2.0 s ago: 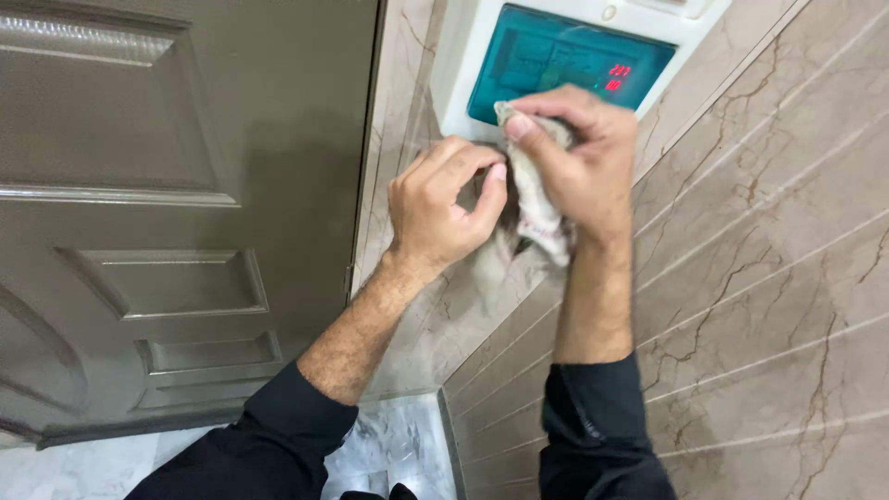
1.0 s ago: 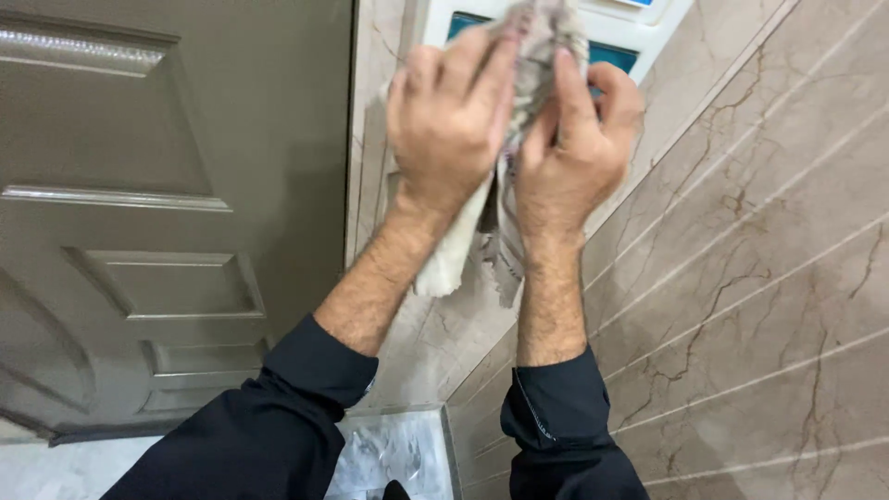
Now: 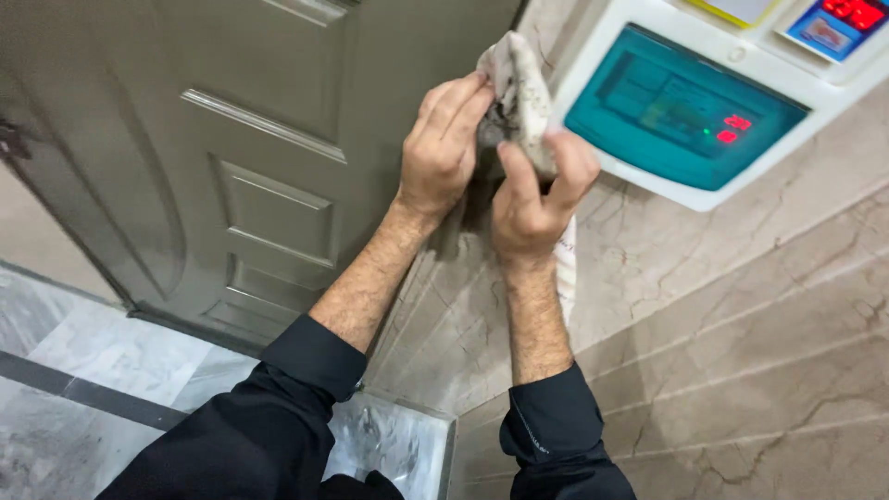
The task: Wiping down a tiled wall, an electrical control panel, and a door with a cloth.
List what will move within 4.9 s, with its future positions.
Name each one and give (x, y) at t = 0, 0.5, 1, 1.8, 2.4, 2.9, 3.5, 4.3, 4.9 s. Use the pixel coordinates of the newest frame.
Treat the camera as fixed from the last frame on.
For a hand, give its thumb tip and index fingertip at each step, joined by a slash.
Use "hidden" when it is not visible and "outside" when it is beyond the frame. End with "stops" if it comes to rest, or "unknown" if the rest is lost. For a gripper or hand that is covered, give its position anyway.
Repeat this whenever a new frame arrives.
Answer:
cream patterned cloth: (507, 118) (367, 100) (430, 56) (470, 96) (411, 70) (406, 81) (371, 61) (364, 118) (375, 99)
left hand: (473, 112)/(489, 85) (430, 72)/(444, 39) (400, 22)/outside (422, 152)/(424, 116) (419, 104)/(422, 43) (408, 91)/(415, 36) (363, 62)/outside (357, 128)/(357, 88) (367, 112)/(363, 71)
right hand: (517, 149)/(511, 139) (426, 143)/(436, 109) (408, 116)/(478, 81) (445, 107)/(473, 82) (447, 114)/(474, 79) (450, 114)/(478, 80) (385, 89)/(424, 58) (361, 140)/(395, 116) (376, 119)/(412, 106)

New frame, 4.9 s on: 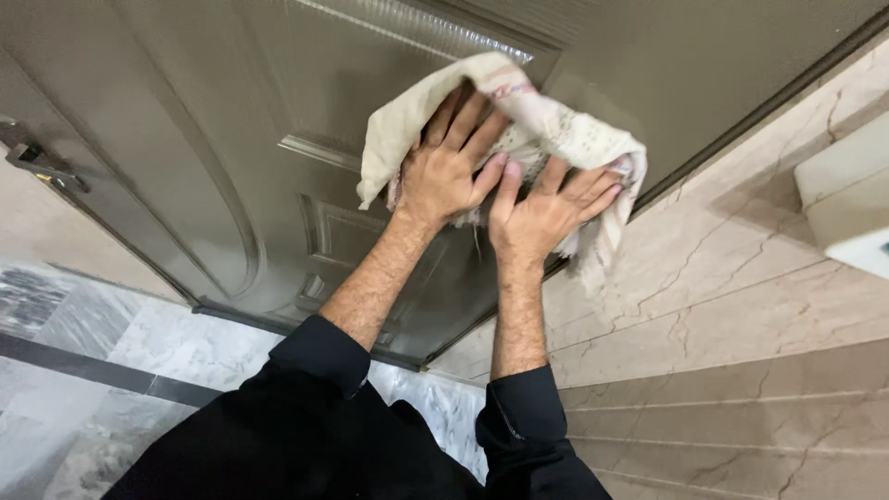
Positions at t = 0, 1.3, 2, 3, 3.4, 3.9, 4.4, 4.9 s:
cream patterned cloth: (514, 139) (566, 124) outside outside outside outside outside (491, 95)
left hand: (502, 155)/(503, 106) (553, 151)/(559, 86) outside outside outside outside outside (466, 107)/(480, 60)
right hand: (512, 162)/(560, 145) (566, 145)/(624, 111) outside outside outside outside outside (492, 108)/(522, 78)

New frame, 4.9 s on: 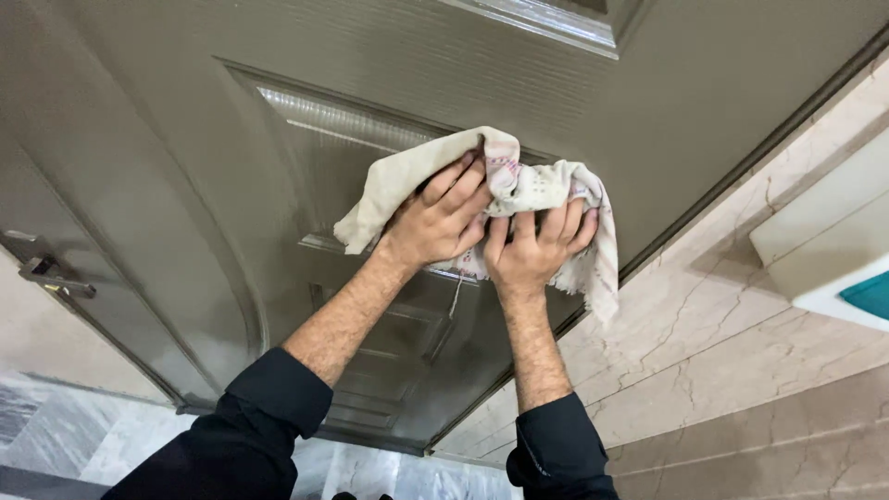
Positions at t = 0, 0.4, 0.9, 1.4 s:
cream patterned cloth: (503, 201) (459, 188) (338, 156) (301, 160)
left hand: (482, 212)/(494, 177) (444, 203)/(444, 157) (335, 166)/(314, 121) (297, 169)/(273, 128)
right hand: (503, 210)/(527, 186) (454, 205)/(477, 183) (345, 172)/(355, 148) (306, 179)/(318, 157)

